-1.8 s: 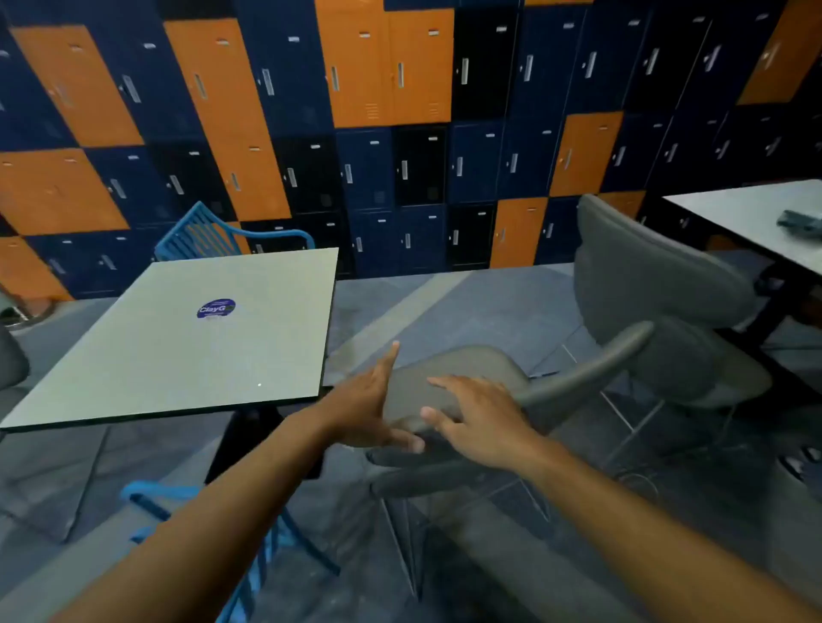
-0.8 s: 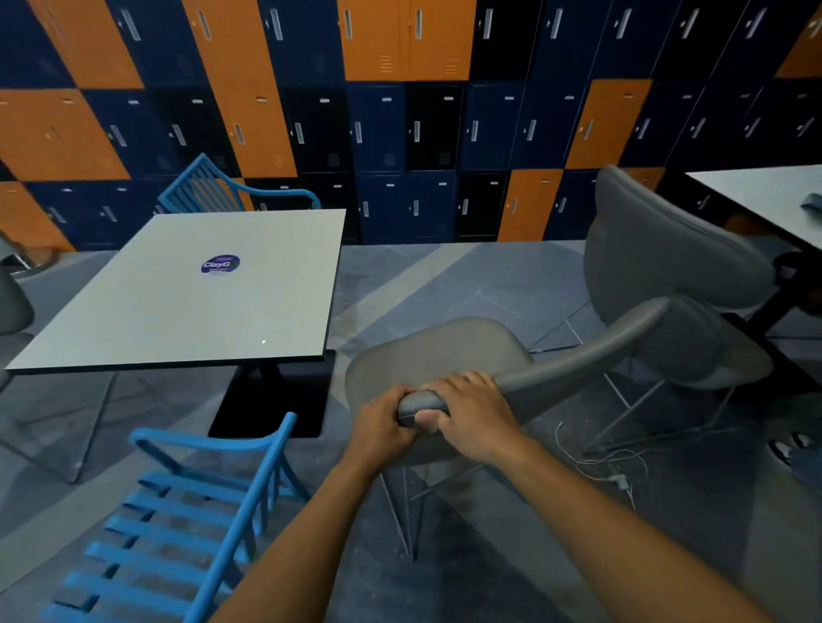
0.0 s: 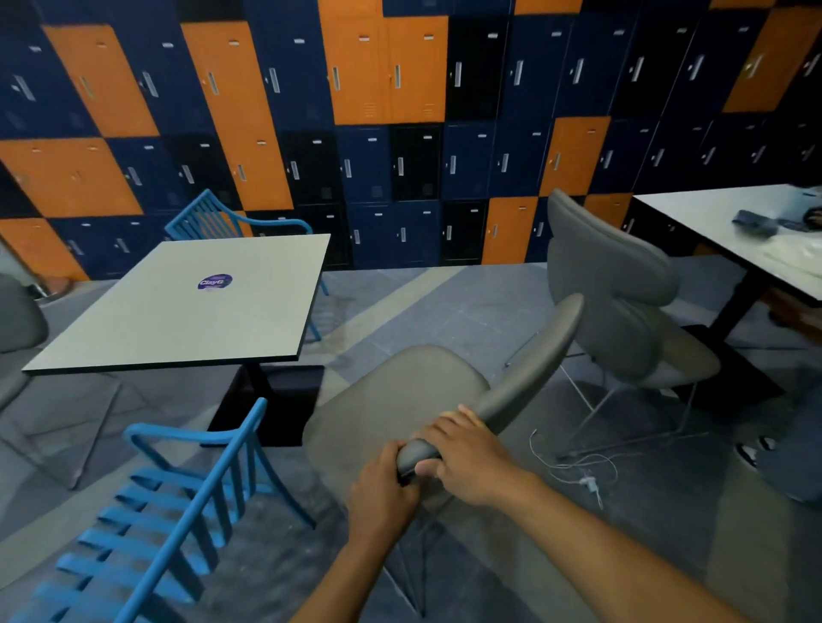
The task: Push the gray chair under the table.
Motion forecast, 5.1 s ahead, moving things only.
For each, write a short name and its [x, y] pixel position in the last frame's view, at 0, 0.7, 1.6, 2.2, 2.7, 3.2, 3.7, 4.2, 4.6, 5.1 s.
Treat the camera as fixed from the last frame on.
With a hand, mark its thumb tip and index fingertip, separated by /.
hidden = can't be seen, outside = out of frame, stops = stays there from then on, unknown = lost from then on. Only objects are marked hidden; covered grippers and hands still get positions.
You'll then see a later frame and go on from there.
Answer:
gray padded chair: [430, 414] [450, 412] [455, 374] [456, 338] [453, 306] [470, 298] [495, 291] [504, 302] [494, 303] [481, 278]
left hand: [422, 471]/[410, 451] [502, 426]/[486, 398] [518, 375]/[502, 364] [518, 319]/[505, 311] [514, 288]/[499, 275] [526, 283]/[505, 283] [519, 323]/[498, 329] [551, 319]/[518, 325] [550, 305]/[516, 307] [523, 283]/[494, 286]
right hand: [413, 457]/[413, 428] [502, 382]/[548, 377] [513, 348]/[536, 345] [512, 297]/[526, 298] [505, 266]/[515, 269] [507, 264]/[528, 263] [490, 307]/[487, 319] [514, 308]/[523, 317] [516, 288]/[518, 299] [496, 275]/[506, 278]

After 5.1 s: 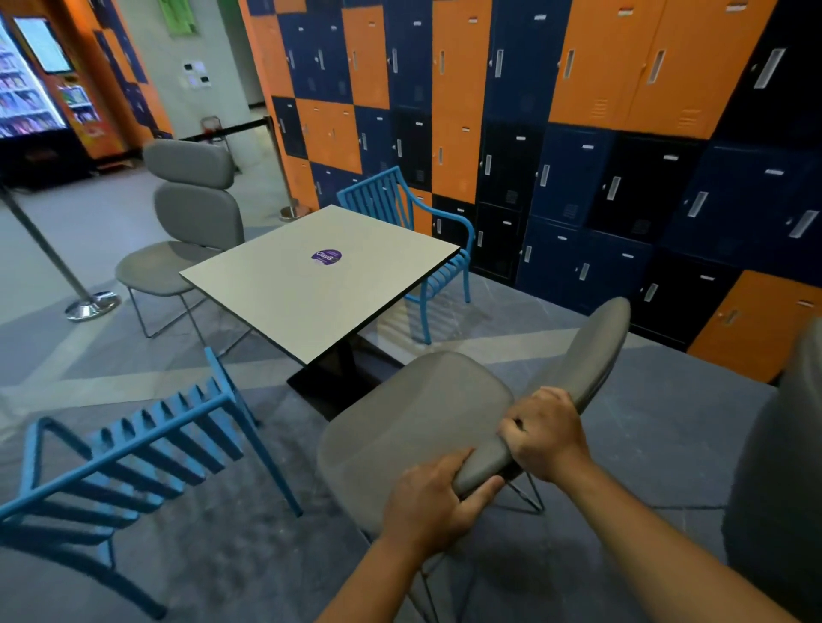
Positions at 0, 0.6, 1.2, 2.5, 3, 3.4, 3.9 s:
gray padded chair: [456, 421] [474, 363] [470, 321] [510, 285] [513, 273] stops
left hand: [500, 480]/[474, 445] [504, 395]/[479, 375] [500, 352]/[479, 341] [523, 332]/[495, 321] [530, 322]/[503, 309] [562, 305]/[531, 291] [558, 297]/[528, 283]
right hand: [507, 424]/[523, 439] [508, 358]/[521, 373] [504, 326]/[514, 338] [530, 321]/[509, 321] [538, 312]/[516, 313] [573, 283]/[556, 285] [565, 280]/[566, 270]

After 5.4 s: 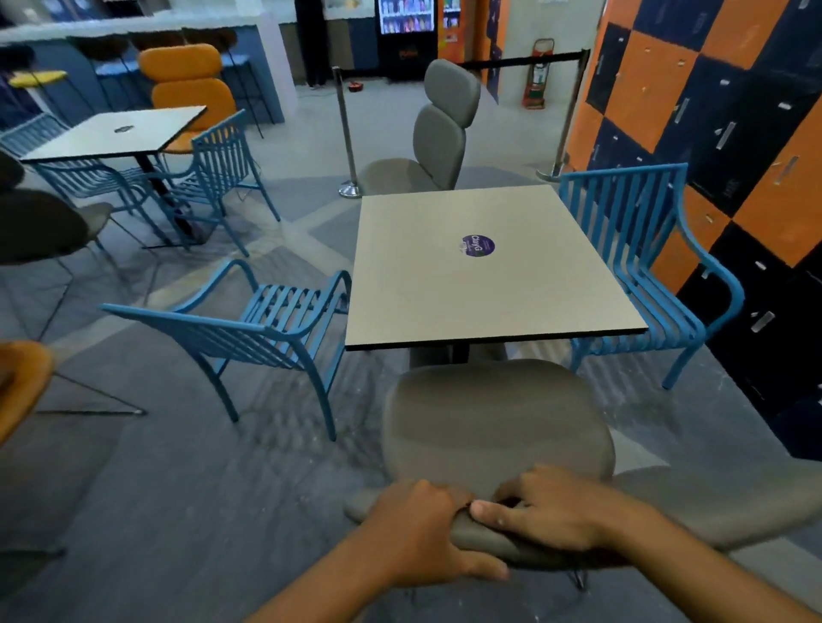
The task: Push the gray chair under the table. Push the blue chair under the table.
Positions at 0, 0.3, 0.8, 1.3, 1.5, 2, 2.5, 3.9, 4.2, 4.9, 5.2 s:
gray padded chair: [514, 462] [433, 455] [511, 454] stops
blue slatted armchair: [257, 328] [257, 328] [257, 328] [257, 328] [259, 328] [262, 332] [256, 328] [189, 325] [190, 322] [167, 304] [149, 294]
left hand: [509, 569]/[475, 510] [392, 534]/[377, 499] [205, 455]/[218, 442] [192, 351]/[193, 344] [195, 322]/[194, 314] [208, 308]/[213, 320] [196, 313]/[200, 321] [117, 320]/[88, 315] [111, 317]/[85, 314] [95, 296]/[70, 286] [87, 282]/[67, 271]
right hand: [473, 503]/[495, 515] [356, 494]/[389, 497] [250, 456]/[288, 453] [217, 364]/[239, 354] [214, 328]/[229, 313] [209, 317]/[228, 326] [206, 321]/[230, 328] [103, 344]/[134, 337] [108, 347]/[121, 331] [80, 329]/[96, 309] [65, 315]/[85, 298]

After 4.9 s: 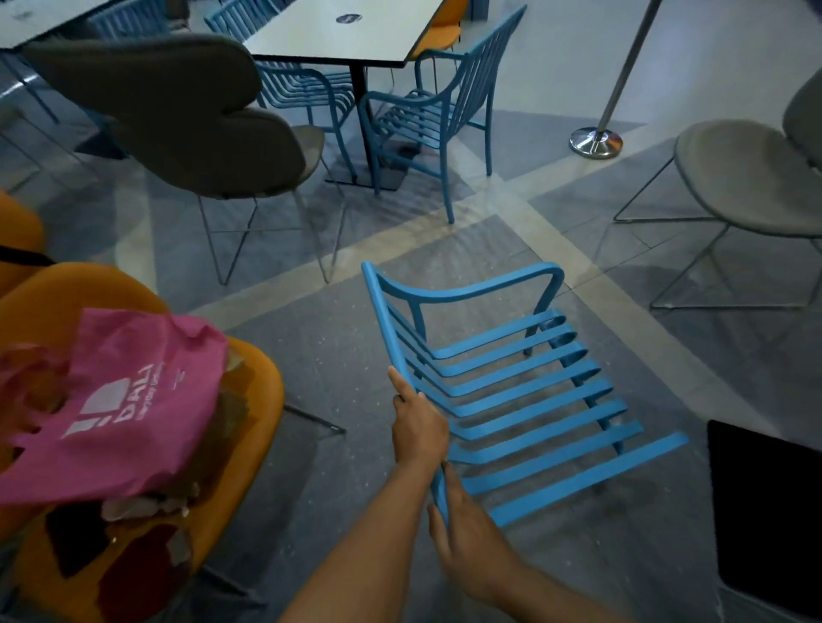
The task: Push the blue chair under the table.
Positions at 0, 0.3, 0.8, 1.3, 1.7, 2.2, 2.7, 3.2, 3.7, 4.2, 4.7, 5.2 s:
blue slatted armchair: [495, 398] [450, 355] [421, 306] [430, 293] [431, 291] [440, 319] [453, 330] [501, 345] [560, 369] [578, 357] [571, 305] [566, 267]
left hand: [423, 394]/[387, 365] [395, 345]/[367, 316] [371, 288]/[354, 259] [366, 265]/[352, 236] [418, 342]/[430, 310] [452, 406]/[438, 392] [474, 407]/[454, 403] [530, 434]/[504, 426] [600, 468]/[565, 454] [600, 437]/[576, 419] [546, 293]/[541, 299] [503, 258]/[517, 253]
right hand: [431, 500]/[446, 448] [385, 431]/[407, 395] [335, 351]/[364, 324] [327, 326]/[360, 311] [429, 361]/[452, 352] [470, 407]/[490, 397] [494, 409]/[510, 405] [549, 435]/[565, 427] [615, 468]/[630, 460] [637, 451]/[649, 452] [533, 322]/[530, 339] [512, 250]/[506, 283]

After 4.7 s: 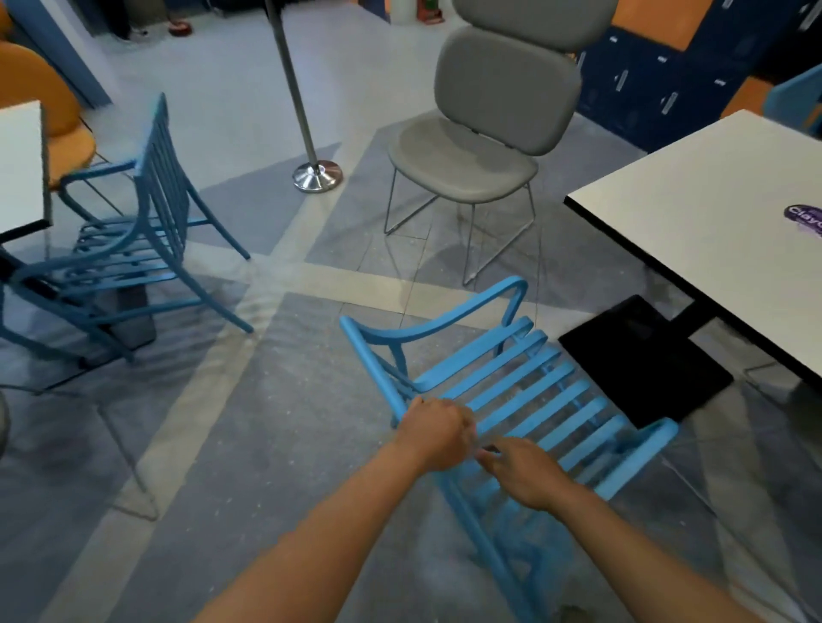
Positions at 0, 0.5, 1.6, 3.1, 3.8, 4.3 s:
blue slatted armchair: [501, 417] [492, 403] [481, 400] [505, 445] [547, 417] [572, 407]
left hand: [470, 423]/[464, 425] [401, 420]/[401, 393] [379, 410]/[398, 391] [413, 480]/[422, 451] [496, 432]/[487, 408] [545, 403]/[524, 387]
right hand: [475, 452]/[483, 466] [399, 400]/[416, 432] [407, 433]/[450, 464] [436, 520]/[473, 549] [547, 456]/[548, 514] [606, 431]/[591, 481]

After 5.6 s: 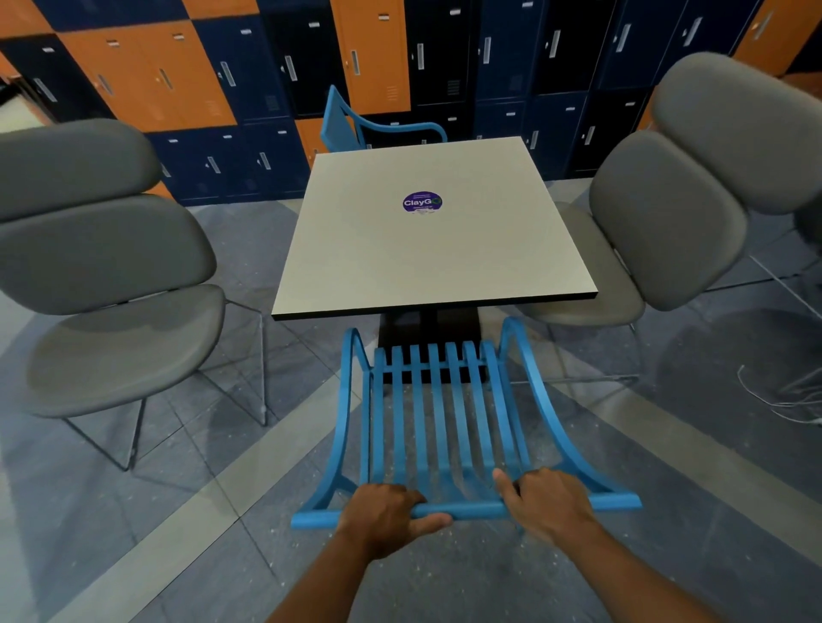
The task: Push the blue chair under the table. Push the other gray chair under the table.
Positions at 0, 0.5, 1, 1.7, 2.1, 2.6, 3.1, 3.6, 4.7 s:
blue slatted armchair: [443, 430] [440, 427] [442, 428] [428, 443] [467, 400] [467, 400] [467, 400] hidden hidden
left hand: [448, 518]/[419, 511] [441, 515]/[408, 511] [439, 511]/[411, 487] [364, 501]/[336, 482] [247, 489]/[231, 468] [89, 459]/[89, 448] [104, 336]/[100, 329] [118, 210]/[114, 202] [110, 114]/[57, 130]
right hand: [493, 474]/[526, 515] [490, 470]/[519, 515] [484, 473]/[515, 516] [411, 477]/[443, 487] [309, 449]/[324, 452] [169, 419]/[178, 421] [144, 309]/[157, 311] [129, 193]/[137, 189] [71, 118]/[56, 116]

